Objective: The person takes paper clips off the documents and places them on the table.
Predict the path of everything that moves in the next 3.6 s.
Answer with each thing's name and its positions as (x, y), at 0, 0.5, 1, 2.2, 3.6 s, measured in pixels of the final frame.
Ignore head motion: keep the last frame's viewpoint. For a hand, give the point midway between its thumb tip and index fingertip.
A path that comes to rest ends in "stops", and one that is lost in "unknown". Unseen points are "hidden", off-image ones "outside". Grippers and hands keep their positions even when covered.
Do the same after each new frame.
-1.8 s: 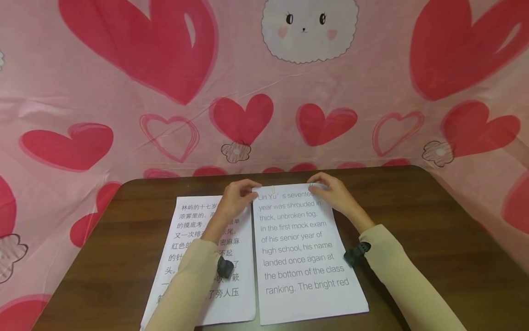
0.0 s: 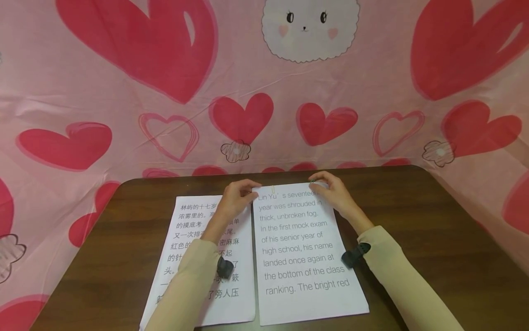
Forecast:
green paper clip: (312, 183) (315, 179) (328, 179) (346, 192) hidden
right hand: (310, 182) (315, 176) (332, 171) (349, 192) (317, 177)

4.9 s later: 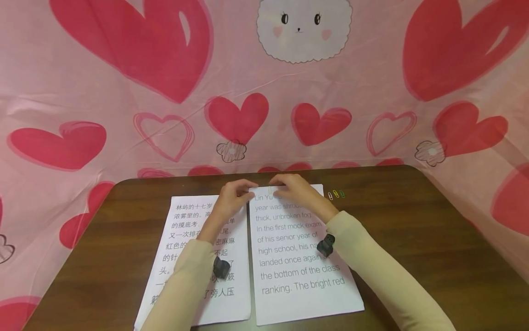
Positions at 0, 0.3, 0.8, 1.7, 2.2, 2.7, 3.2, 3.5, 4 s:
yellow paper clip: hidden hidden hidden hidden hidden hidden (271, 185) (275, 181) (293, 176)
right hand: (271, 189) (271, 191) (267, 193) (267, 193) (268, 191) (267, 190) (269, 187) (274, 181) (292, 176)

